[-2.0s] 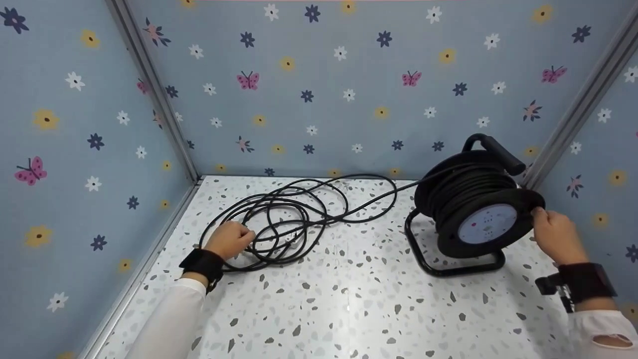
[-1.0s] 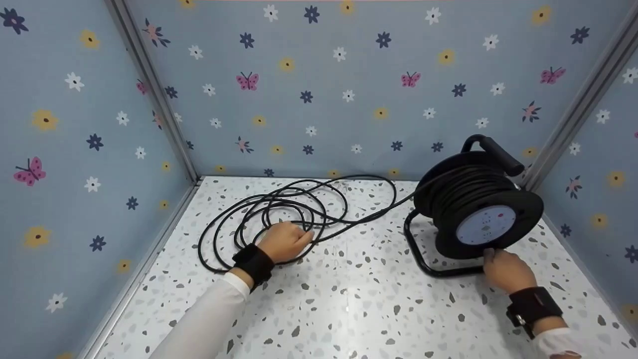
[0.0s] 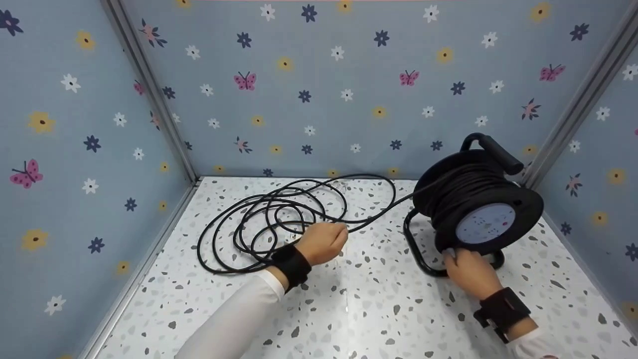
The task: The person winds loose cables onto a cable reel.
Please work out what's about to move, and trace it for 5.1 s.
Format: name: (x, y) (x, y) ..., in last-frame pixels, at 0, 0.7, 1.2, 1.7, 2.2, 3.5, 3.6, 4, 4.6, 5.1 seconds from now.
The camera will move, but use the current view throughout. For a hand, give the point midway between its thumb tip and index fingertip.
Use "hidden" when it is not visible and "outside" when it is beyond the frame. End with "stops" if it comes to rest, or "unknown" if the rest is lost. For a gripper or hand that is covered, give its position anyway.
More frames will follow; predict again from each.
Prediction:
left hand: (335, 230) (384, 222) (398, 218) (333, 203) (272, 162) (275, 249) (263, 245) (231, 186) (216, 157) (255, 216)
right hand: (440, 253) (443, 227) (455, 218) stops

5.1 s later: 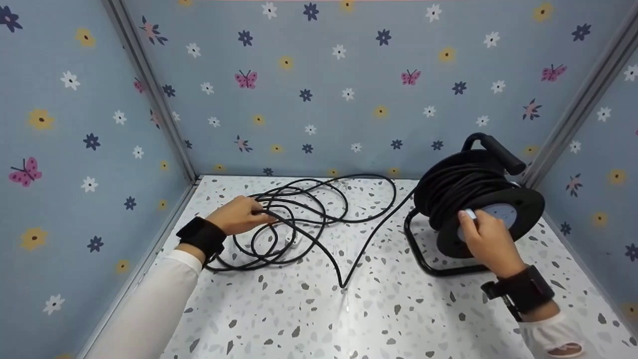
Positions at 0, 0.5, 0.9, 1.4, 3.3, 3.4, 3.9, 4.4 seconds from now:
left hand: (256, 215) (247, 215) (247, 221) (242, 228) (293, 233) (297, 234) (316, 234) (335, 235)
right hand: (458, 216) (483, 204) (514, 199) (531, 212) unknown

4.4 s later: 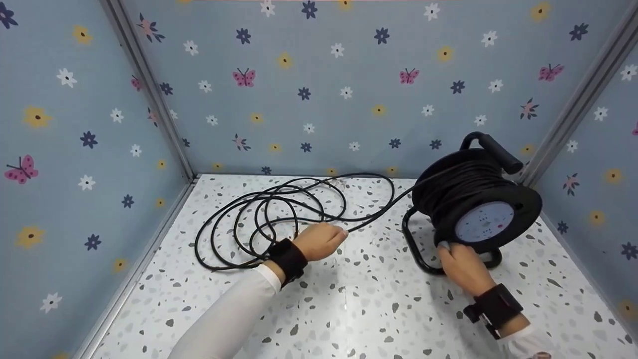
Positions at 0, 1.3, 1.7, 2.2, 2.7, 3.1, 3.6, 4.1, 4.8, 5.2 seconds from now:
black power cable with white plug: (289, 218) (292, 219) (291, 219) (295, 218) (289, 213) (294, 217) (295, 219) (294, 214) (295, 205) (294, 206)
left hand: (333, 233) (400, 225) (373, 238) (280, 206) (246, 157) (264, 199) (259, 242) (210, 184) (213, 198) (237, 218)
right hand: (434, 246) (465, 205) (468, 206) (464, 208) (464, 209) (465, 208) (466, 208) (474, 203) (516, 197) (529, 210)

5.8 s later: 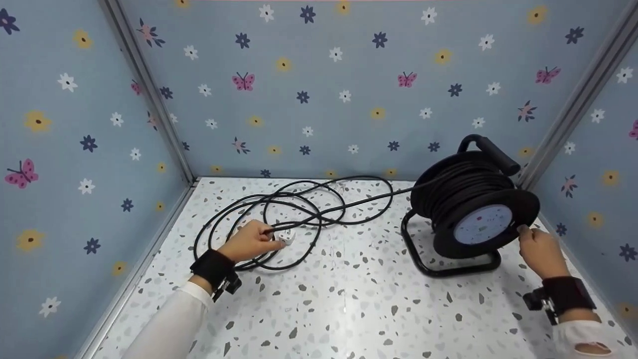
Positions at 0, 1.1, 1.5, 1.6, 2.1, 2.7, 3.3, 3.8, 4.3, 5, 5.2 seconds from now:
black power cable with white plug: (295, 219) (288, 217) (287, 221) (287, 221) (287, 219) (287, 219) (288, 211) (295, 206) (298, 209) (288, 206) (290, 211)
left hand: (266, 238) (319, 231) (336, 232) (342, 232) (369, 226) (391, 215) (316, 239) (248, 152) (245, 189) (205, 146) (222, 175)
right hand: (516, 231) (463, 253) (451, 249) (446, 252) (436, 247) (434, 232) (452, 216) (458, 212) stops

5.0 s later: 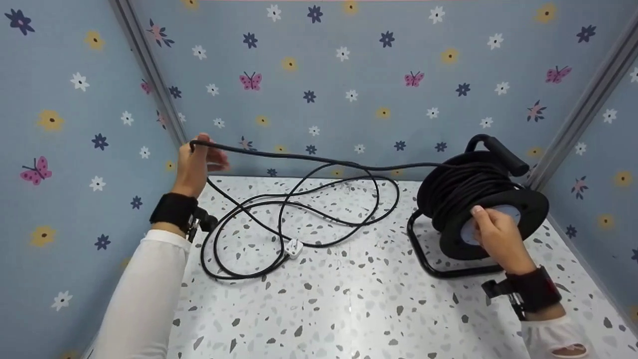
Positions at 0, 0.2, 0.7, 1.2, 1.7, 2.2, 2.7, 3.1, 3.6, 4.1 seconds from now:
black power cable with white plug: (294, 204) (296, 210) (299, 212) (301, 220) (302, 222) (302, 219) (301, 212) (301, 210) (297, 212) (296, 211)
left hand: (213, 145) (229, 173) (251, 229) (247, 239) (245, 233) (265, 240) (293, 234) (318, 228) (348, 231) (364, 226)
right hand: (467, 214) (466, 214) (479, 207) (504, 200) (524, 202) (533, 211) (529, 230) (508, 244) (480, 253) (461, 251)

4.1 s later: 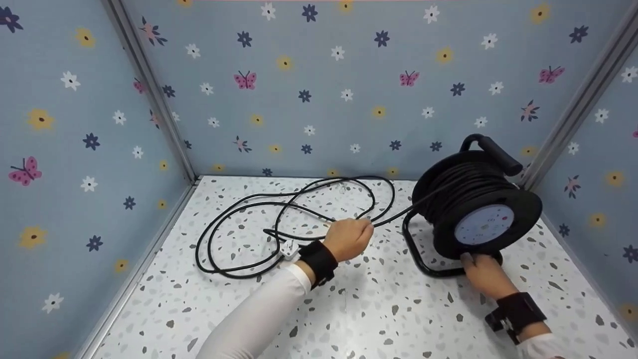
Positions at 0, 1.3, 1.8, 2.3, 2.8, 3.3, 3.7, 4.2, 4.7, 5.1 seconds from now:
black power cable with white plug: (291, 211) (294, 216) (292, 213) (295, 217) (300, 211) (301, 211) (304, 212) (307, 210) (292, 216) (291, 219)
left hand: (359, 226) (414, 220) (339, 261) (284, 235) (262, 138) (296, 236) (258, 236) (225, 176) (244, 184) (251, 221)
right hand: (455, 250) (433, 240) (433, 241) (433, 240) (434, 240) (434, 238) (434, 238) (434, 239) (434, 239) (439, 227)

